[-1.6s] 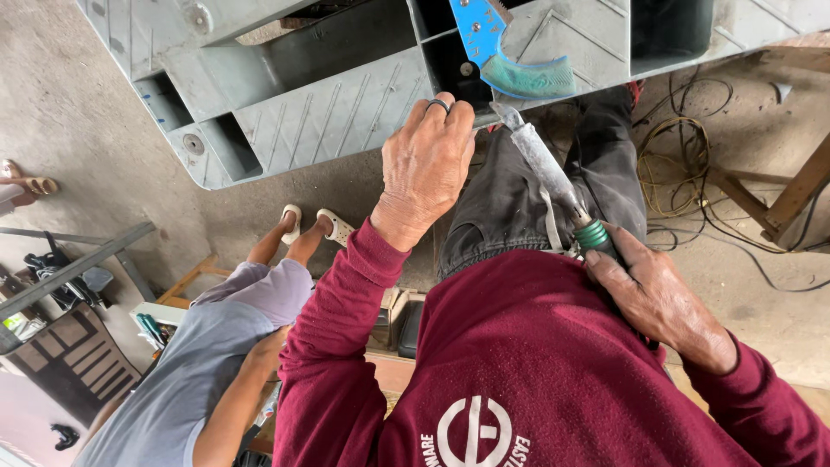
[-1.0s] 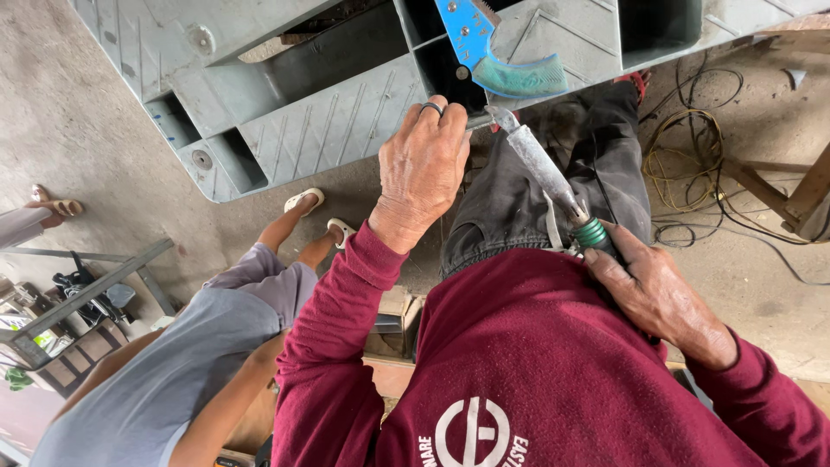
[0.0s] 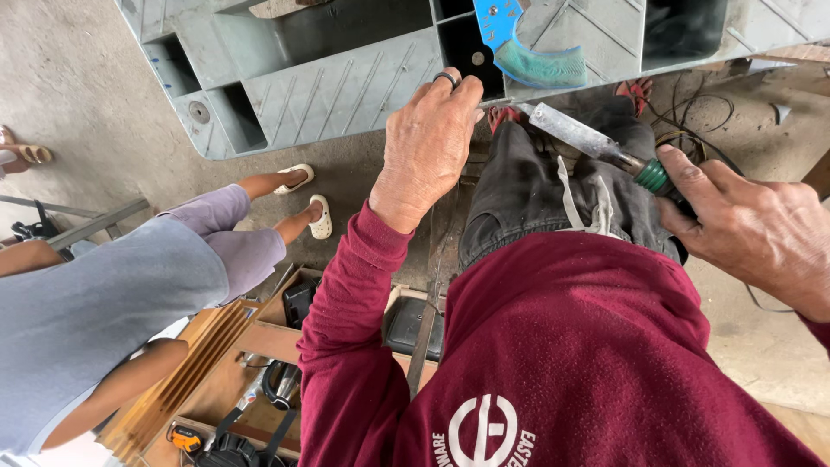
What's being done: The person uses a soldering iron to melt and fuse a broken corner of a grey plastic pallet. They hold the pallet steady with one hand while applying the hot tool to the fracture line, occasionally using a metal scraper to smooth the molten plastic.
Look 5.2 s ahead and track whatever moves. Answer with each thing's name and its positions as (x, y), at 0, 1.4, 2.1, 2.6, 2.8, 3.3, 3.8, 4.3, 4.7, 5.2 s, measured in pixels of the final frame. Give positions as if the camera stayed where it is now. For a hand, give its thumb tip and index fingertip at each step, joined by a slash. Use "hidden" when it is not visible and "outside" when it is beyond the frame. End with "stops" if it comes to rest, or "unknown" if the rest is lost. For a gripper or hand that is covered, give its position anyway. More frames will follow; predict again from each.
soldering iron with green and black handle: (615, 156) (600, 145) (570, 180) (550, 185) (546, 188) (552, 192) (572, 165) (568, 156) stops
left hand: (477, 111)/(470, 91) (469, 109)/(462, 90) (497, 105)/(485, 85) (496, 102)/(479, 87) (497, 102)/(481, 88) (494, 97)/(476, 90) (491, 94)/(470, 92) (486, 94)/(472, 86) stops
right hand: (659, 210)/(668, 149) (646, 198)/(650, 131) (598, 232)/(605, 174) (580, 231)/(585, 188) (579, 232)/(576, 197) (586, 240)/(585, 212) (605, 217)/(608, 164) (603, 205)/(608, 150) (602, 196)/(606, 145) (603, 195)/(606, 146)

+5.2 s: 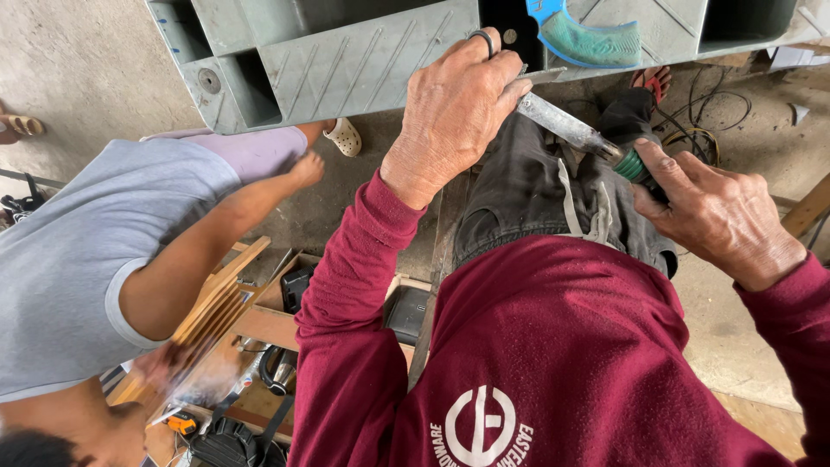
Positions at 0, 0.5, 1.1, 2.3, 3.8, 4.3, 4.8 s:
soldering iron with green and black handle: (604, 147) (613, 147) (623, 149) (625, 183) outside outside outside
left hand: (526, 84)/(510, 73) (523, 88)/(508, 77) (522, 86)/(505, 77) (525, 95)/(510, 70) outside outside outside
right hand: (635, 193)/(644, 141) (644, 193)/(654, 143) (652, 194)/(668, 147) (668, 225)/(671, 179) outside outside outside

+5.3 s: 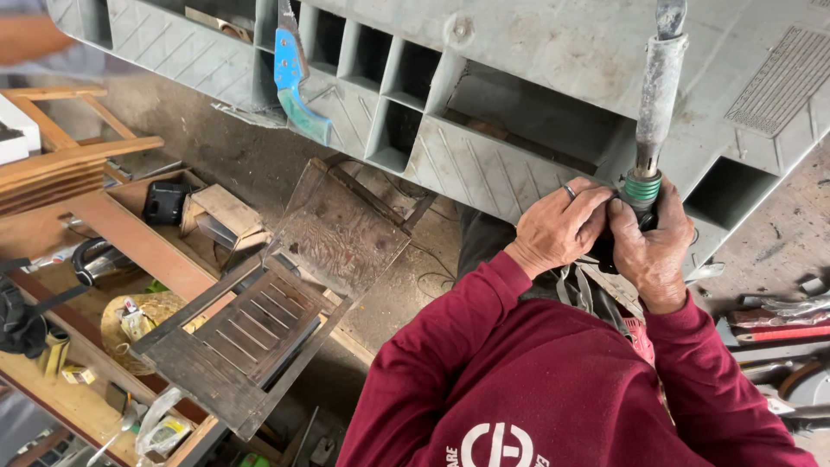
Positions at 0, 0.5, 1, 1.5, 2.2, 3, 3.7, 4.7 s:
soldering iron with green and black handle: (647, 156) (637, 160) (656, 164) (645, 178) (641, 205) (642, 257) (664, 291) (737, 265)
crumpled grey plastic scrap: hidden hidden hidden hidden hidden (787, 117) outside (789, 97)
left hand: (600, 208)/(608, 188) (592, 215)/(599, 192) (590, 215)/(604, 182) (584, 225)/(597, 193) (605, 244)/(614, 235) (763, 126)/(762, 116) (778, 167)/(816, 151) (808, 66)/(821, 108)
right hand: (619, 201)/(645, 175) (610, 201)/(635, 179) (613, 201)/(636, 186) (604, 210)/(631, 187) (604, 239)/(622, 221) (606, 275)/(604, 260) (627, 306)/(634, 282) (683, 289)/(687, 269)

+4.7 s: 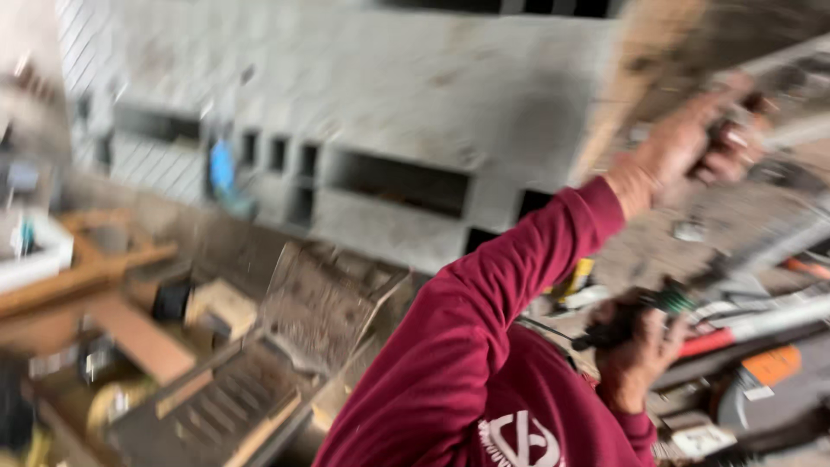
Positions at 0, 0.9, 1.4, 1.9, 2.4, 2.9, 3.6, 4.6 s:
soldering iron with green and black handle: (707, 279) (262, 259) (241, 260) (233, 268) (227, 278) (227, 281) (223, 281) (186, 278)
crumpled grey plastic scrap: (733, 119) (141, 221) (194, 201) (206, 210) (209, 210) (192, 226) (244, 233) (229, 216)
left hand: (743, 91)/(765, 128) (152, 229)/(139, 214) (195, 208)/(192, 185) (214, 218)/(205, 206) (217, 220)/(207, 205) (196, 230)/(193, 210) (234, 234)/(244, 229) (231, 223)/(237, 219)
right hand: (657, 304)/(662, 285) (253, 303)/(277, 268) (227, 297)/(258, 270) (211, 301)/(244, 279) (203, 307)/(238, 285) (203, 310)/(242, 287) (209, 316)/(237, 295) (170, 304)/(203, 278)

